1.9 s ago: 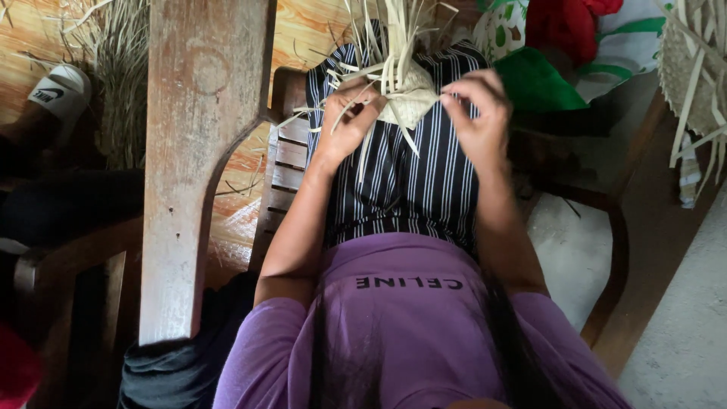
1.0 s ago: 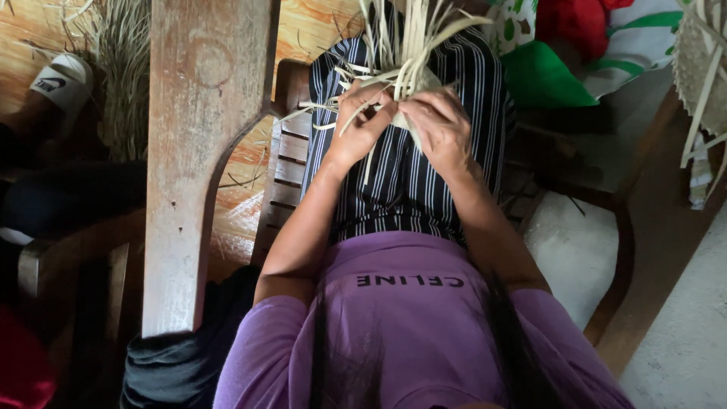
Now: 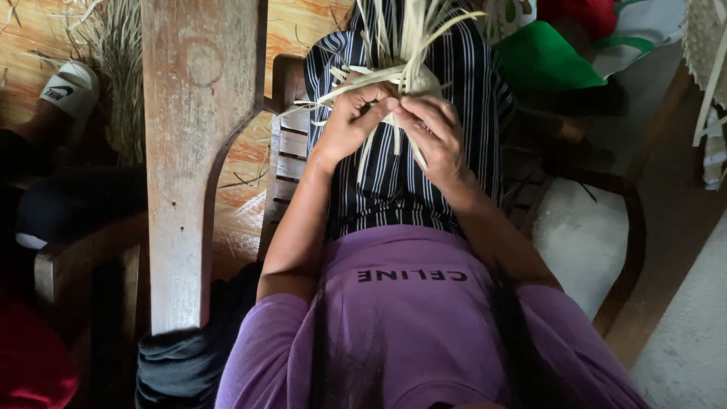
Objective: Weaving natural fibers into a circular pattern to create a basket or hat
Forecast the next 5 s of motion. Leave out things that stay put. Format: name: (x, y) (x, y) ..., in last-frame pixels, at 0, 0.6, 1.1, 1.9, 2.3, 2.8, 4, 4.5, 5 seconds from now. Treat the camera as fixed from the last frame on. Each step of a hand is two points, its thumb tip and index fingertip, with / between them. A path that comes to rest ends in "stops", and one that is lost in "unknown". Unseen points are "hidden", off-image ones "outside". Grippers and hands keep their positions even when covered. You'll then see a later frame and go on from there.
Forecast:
partly woven straw basket: (406, 86) (412, 106) (406, 99) (412, 94) (415, 100) (413, 100) (349, 72) (329, 64) (332, 70)
left hand: (400, 102)/(397, 115) (405, 119)/(402, 121) (400, 117)/(402, 118) (404, 110)/(403, 115) (405, 108)/(403, 119) (416, 111)/(410, 122) (344, 88)/(345, 73) (339, 81)/(324, 80) (338, 95)/(332, 93)
right hand: (402, 117)/(396, 106) (411, 108)/(406, 103) (404, 110)/(405, 102) (408, 122)/(401, 121) (420, 118)/(409, 117) (413, 92)/(418, 90) (353, 95)/(350, 92) (336, 74)/(327, 55) (346, 73)/(344, 73)

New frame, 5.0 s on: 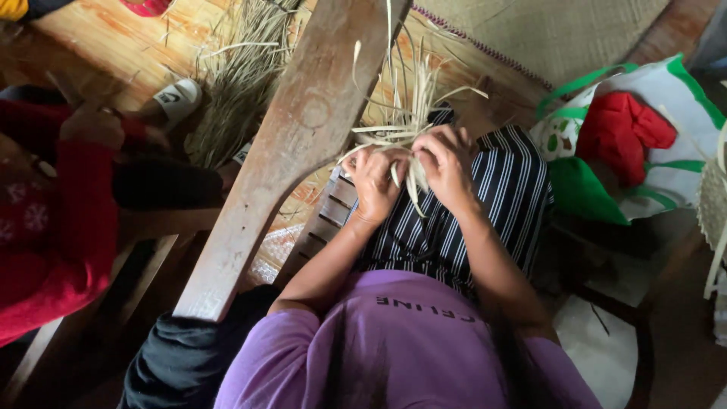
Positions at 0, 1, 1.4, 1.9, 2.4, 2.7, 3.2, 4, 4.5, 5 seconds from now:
partly woven straw basket: (407, 145) (416, 145) (414, 144) (417, 152) (420, 158) (423, 161) (425, 160) (426, 162) (424, 157) (424, 153)
left hand: (405, 164)/(401, 161) (415, 148)/(400, 152) (392, 131)/(396, 120) (396, 166)/(405, 150) (411, 163)/(405, 174) (403, 166)/(404, 170) (405, 169)/(405, 174) (413, 177)/(416, 172) (415, 176)/(418, 172) (420, 179)/(422, 174)
right hand: (417, 150)/(416, 150) (429, 151)/(424, 153) (428, 154)/(420, 142) (424, 158)/(424, 152) (421, 178)/(442, 148) (411, 187)/(432, 147) (416, 185)/(437, 146) (454, 191)/(449, 187) (418, 186)/(421, 188) (425, 181)/(423, 174)

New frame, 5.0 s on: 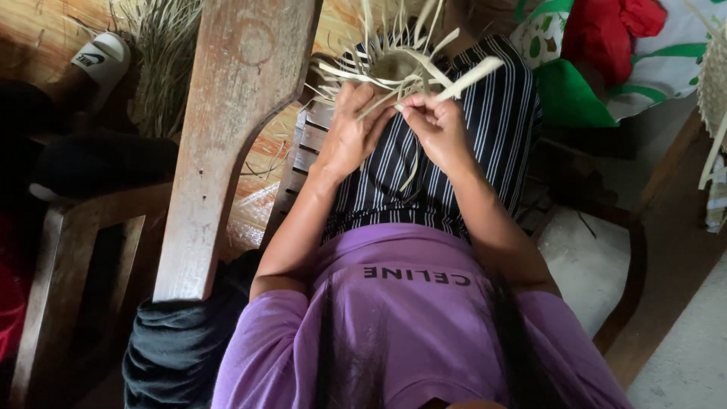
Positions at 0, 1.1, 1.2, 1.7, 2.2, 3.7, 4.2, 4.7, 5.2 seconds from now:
left hand: (396, 109)/(398, 103) (379, 102)/(385, 98) (376, 101)/(381, 103) (377, 100)/(377, 112) (381, 104)/(384, 105) (377, 105)/(383, 99) (385, 103)/(389, 97) (387, 114)/(390, 111) (376, 114)/(381, 101)
right hand: (403, 112)/(400, 104) (403, 89)/(402, 91) (409, 83)/(410, 86) (384, 117)/(388, 96) (384, 109)/(385, 108) (389, 86)/(382, 77) (390, 87)/(386, 71) (384, 83)/(388, 88) (382, 117)/(380, 119)

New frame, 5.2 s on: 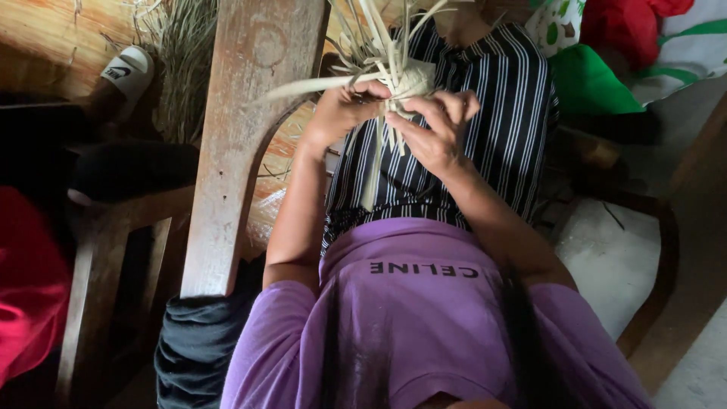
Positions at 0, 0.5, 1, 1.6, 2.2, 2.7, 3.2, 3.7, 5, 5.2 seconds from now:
partly woven straw basket: (404, 84) (405, 85) (403, 91) (409, 95) (410, 103) (402, 93) (395, 85) (393, 85) (384, 95) (398, 95)
left hand: (388, 110)/(392, 96) (387, 98)/(390, 95) (411, 110)/(405, 107) (413, 106)/(406, 117) (408, 112)/(405, 119) (399, 96)/(391, 117) (382, 83)/(384, 97) (399, 100)/(391, 97) (368, 120)/(367, 108) (388, 110)/(378, 107)
right hand: (394, 112)/(392, 114) (387, 117)/(390, 119) (405, 88)/(407, 82) (414, 82)/(411, 75) (411, 84)/(414, 88) (416, 74)/(408, 66) (388, 101)/(398, 100) (408, 96)/(399, 84) (404, 107)/(391, 103) (407, 109)/(396, 112)

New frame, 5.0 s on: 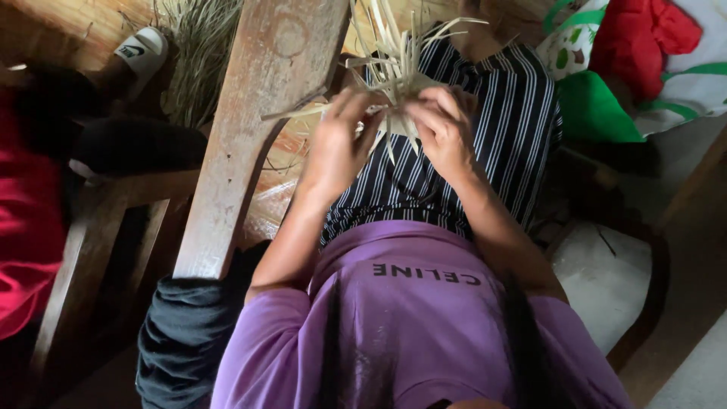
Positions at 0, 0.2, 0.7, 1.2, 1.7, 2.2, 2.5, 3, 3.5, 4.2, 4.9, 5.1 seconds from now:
partly woven straw basket: (398, 98) (411, 99) (415, 107) (431, 90) (431, 82) (429, 88) (423, 89) (415, 95) (413, 100) (416, 96) (421, 93) (420, 92)
left hand: (381, 119)/(381, 107) (400, 113)/(391, 109) (397, 116)/(402, 117) (406, 93)/(410, 93) (413, 97)/(416, 98) (415, 112)/(419, 106) (414, 110)/(415, 105) (400, 112)/(402, 104) (396, 108)/(397, 115) (403, 108)/(402, 110) stops
right hand: (416, 111)/(404, 106) (418, 113)/(408, 115) (423, 130)/(439, 84) (428, 116)/(458, 74) (471, 97)/(464, 95) (417, 124)/(418, 117) (417, 113)/(409, 109) (410, 106)/(413, 102) (434, 89)/(440, 90) (415, 111)/(411, 112) (409, 117)/(405, 116) (409, 123)/(404, 120)

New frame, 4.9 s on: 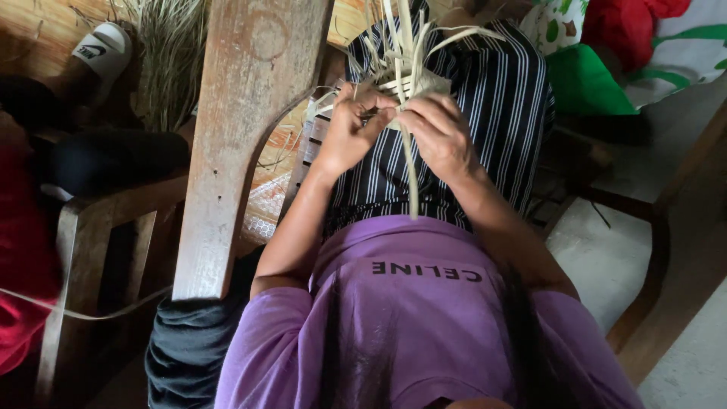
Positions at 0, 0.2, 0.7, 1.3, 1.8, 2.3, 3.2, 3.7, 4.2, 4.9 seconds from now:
partly woven straw basket: (413, 91) (413, 90) (409, 106) (415, 101) (413, 101) (420, 99) (419, 89) (410, 80) stops
left hand: (395, 111)/(399, 110) (393, 107)/(397, 109) (403, 119)/(396, 121) (410, 113)/(413, 110) (412, 111)/(418, 111) (404, 110)/(405, 116) (410, 103)/(417, 92) (399, 95)/(397, 98) (404, 97)/(393, 90) (397, 78)/(387, 84)
right hand: (403, 117)/(399, 116) (404, 125)/(398, 122) (410, 102)/(408, 98) (407, 92)/(411, 97) (411, 99)/(415, 101) (409, 131)/(401, 125) (431, 91)/(429, 73) (411, 112)/(409, 114) (410, 97)/(408, 87) (414, 89)/(411, 88)

